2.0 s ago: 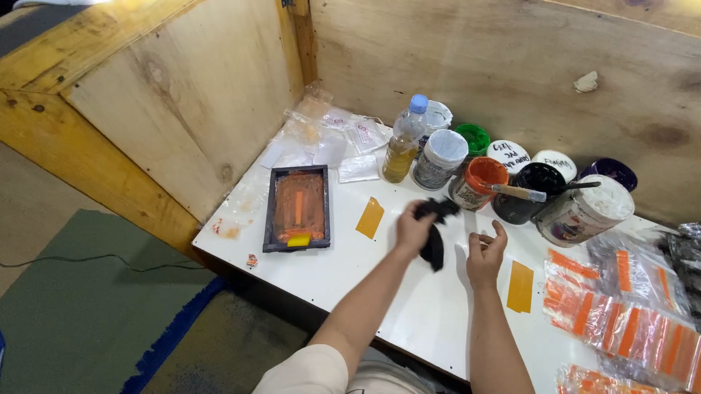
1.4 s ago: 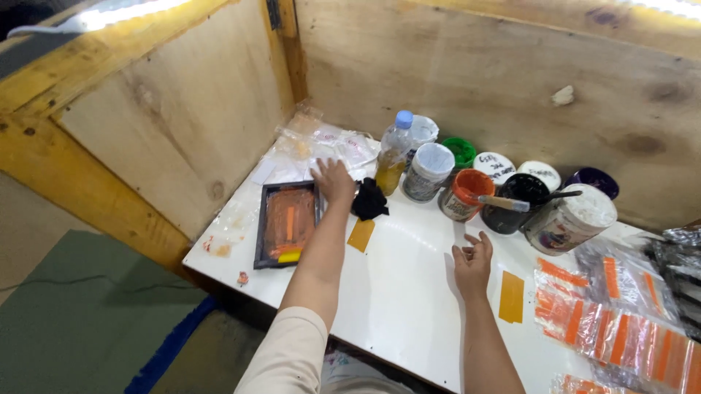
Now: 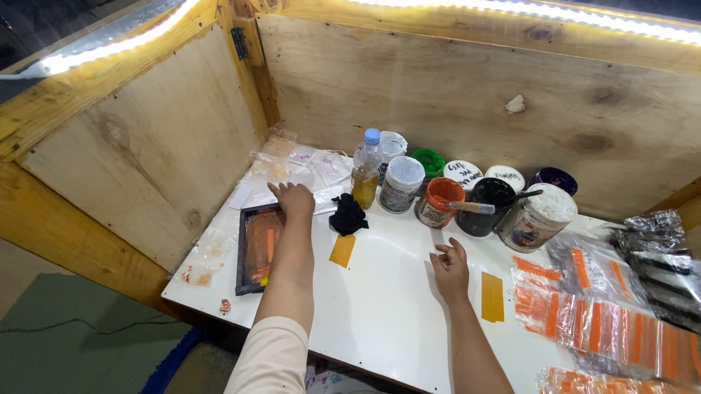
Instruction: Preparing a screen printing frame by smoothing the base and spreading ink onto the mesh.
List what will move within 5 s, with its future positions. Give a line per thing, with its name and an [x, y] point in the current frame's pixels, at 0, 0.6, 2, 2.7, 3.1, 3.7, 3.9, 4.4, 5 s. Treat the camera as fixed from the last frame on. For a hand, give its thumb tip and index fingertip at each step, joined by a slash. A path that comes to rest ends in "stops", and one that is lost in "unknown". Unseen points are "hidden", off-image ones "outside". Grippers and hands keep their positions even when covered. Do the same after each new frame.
clear plastic strip: hidden hidden [439, 255] [428, 257] [412, 256] [409, 249] stops
clear plastic strip: hidden hidden [439, 255] [426, 254] [405, 251] [340, 203] [326, 194] [315, 148] [319, 177]
left hand: [307, 193]/[297, 190] [303, 187]/[306, 190] [411, 247]/[407, 231] [376, 229]/[369, 222] [382, 229]/[379, 233] [298, 177]/[294, 174] [295, 147]/[295, 143] [294, 132]/[294, 123] [399, 246]/[389, 227]
right hand: [432, 254]/[435, 247] [431, 254]/[434, 248] [444, 259]/[443, 245] [491, 251]/[501, 253] [432, 255]/[442, 243] [438, 256]/[452, 246] [439, 256]/[453, 246] [439, 256]/[452, 246] [446, 252]/[454, 245]

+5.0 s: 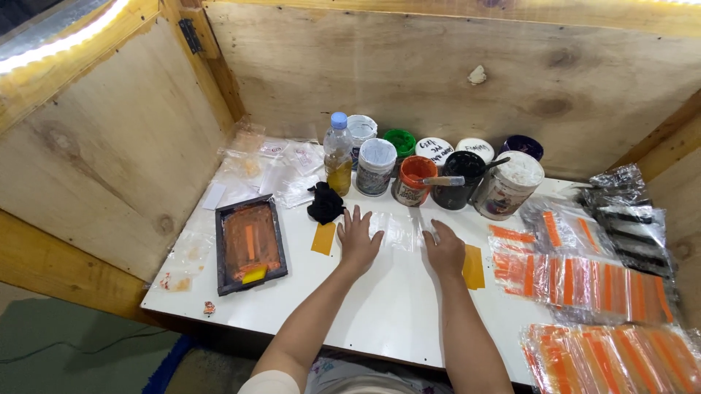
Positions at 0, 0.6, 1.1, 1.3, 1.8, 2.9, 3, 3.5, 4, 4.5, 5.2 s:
clear plastic strip: [394, 231] [392, 227] [393, 231] [394, 233] [399, 248] [402, 266] [402, 267] [399, 260] [401, 261] [399, 258] [397, 253]
left hand: [379, 230]/[368, 212] [372, 232]/[367, 219] [360, 226]/[355, 211] [357, 226]/[350, 210] [383, 242]/[383, 216] [355, 241]/[349, 231] [353, 241]/[347, 231] [345, 230]/[341, 230] [340, 249]/[330, 235] [336, 246]/[330, 232] [335, 242]/[329, 229]
right hand: [426, 230]/[432, 222] [421, 233]/[425, 233] [429, 235]/[438, 229] [424, 245]/[437, 233] [416, 254]/[414, 241] [453, 249]/[458, 233] [455, 252]/[460, 234] [456, 251]/[459, 241] [458, 267]/[469, 246] [462, 258]/[469, 245] [460, 259]/[463, 240]

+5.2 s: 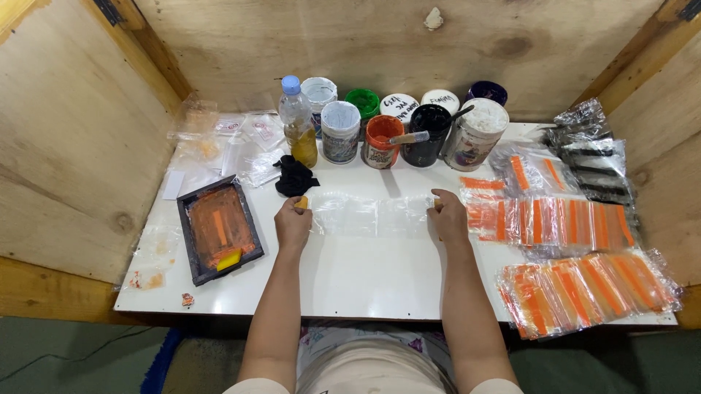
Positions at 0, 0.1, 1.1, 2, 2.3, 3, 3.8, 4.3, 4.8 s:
left hand: [306, 214]/[299, 201] [306, 214]/[299, 202] [306, 214]/[297, 200] [352, 220]/[335, 202] [352, 220]/[335, 202] [353, 219]/[335, 202] [350, 217]/[333, 200] [347, 215]/[330, 198] [336, 212]/[331, 200]
right hand: [433, 213]/[434, 194] [432, 212]/[433, 193] [432, 207]/[433, 200] [403, 209]/[422, 198] [400, 211]/[422, 198] [433, 207]/[439, 207] [427, 205]/[430, 209] [419, 201]/[427, 195] [427, 199]/[430, 192]

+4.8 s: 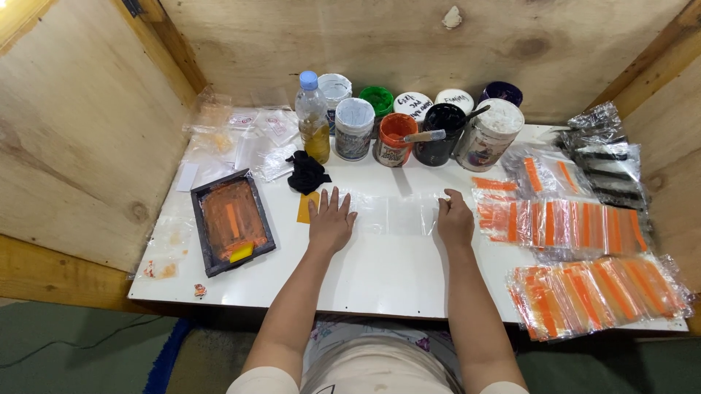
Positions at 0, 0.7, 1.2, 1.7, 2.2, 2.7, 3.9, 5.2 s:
left hand: [353, 211]/[348, 198] [355, 212]/[347, 196] [348, 207]/[342, 192] [373, 211]/[361, 195] [347, 200]/[333, 184] [388, 215]/[370, 193] [419, 226]/[397, 199] [424, 214]/[416, 195]

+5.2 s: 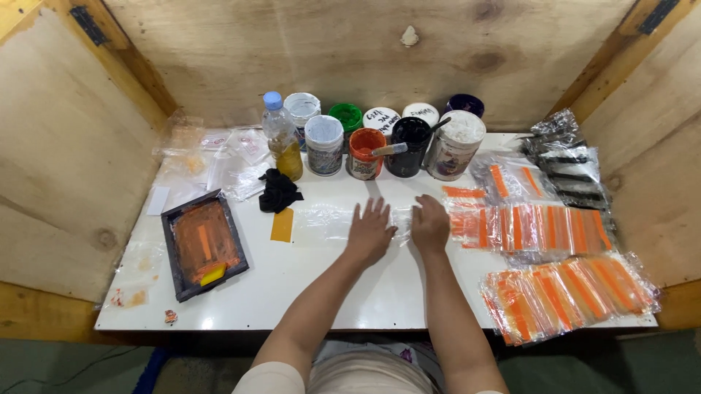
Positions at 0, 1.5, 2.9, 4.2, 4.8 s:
left hand: [397, 226]/[389, 207] [328, 226]/[315, 208] [347, 237]/[342, 216] [341, 233]/[322, 213] [340, 235]/[321, 213]
right hand: [415, 204]/[416, 197] [384, 221]/[404, 206] [331, 261]/[344, 225] [418, 217]/[427, 202] [383, 232]/[401, 213]

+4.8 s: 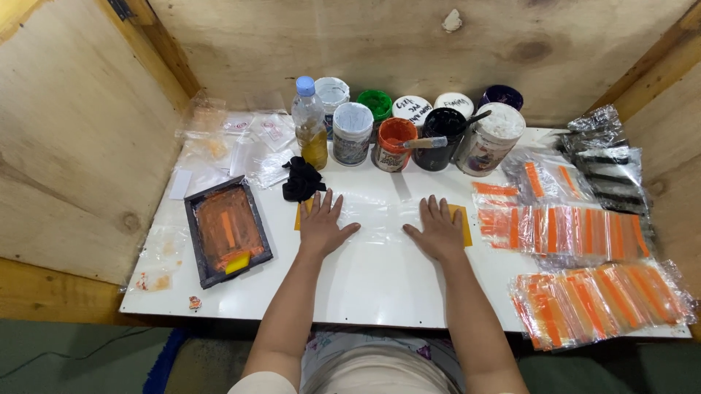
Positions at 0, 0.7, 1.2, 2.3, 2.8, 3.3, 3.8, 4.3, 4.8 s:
left hand: [359, 222]/[340, 199] [342, 213]/[326, 196] [337, 204]/[327, 190] [344, 210]/[338, 196] [423, 227]/[411, 206] [444, 235]/[432, 215] [372, 224]/[354, 206] [355, 223]/[341, 210] [351, 226]/[340, 209]
right hand: [403, 221]/[422, 202] [413, 216]/[430, 199] [423, 206]/[446, 190] [419, 222]/[437, 203] [444, 220]/[438, 205] [440, 221]/[431, 207] [440, 215]/[438, 204] [425, 224]/[425, 214] [440, 222]/[435, 215]

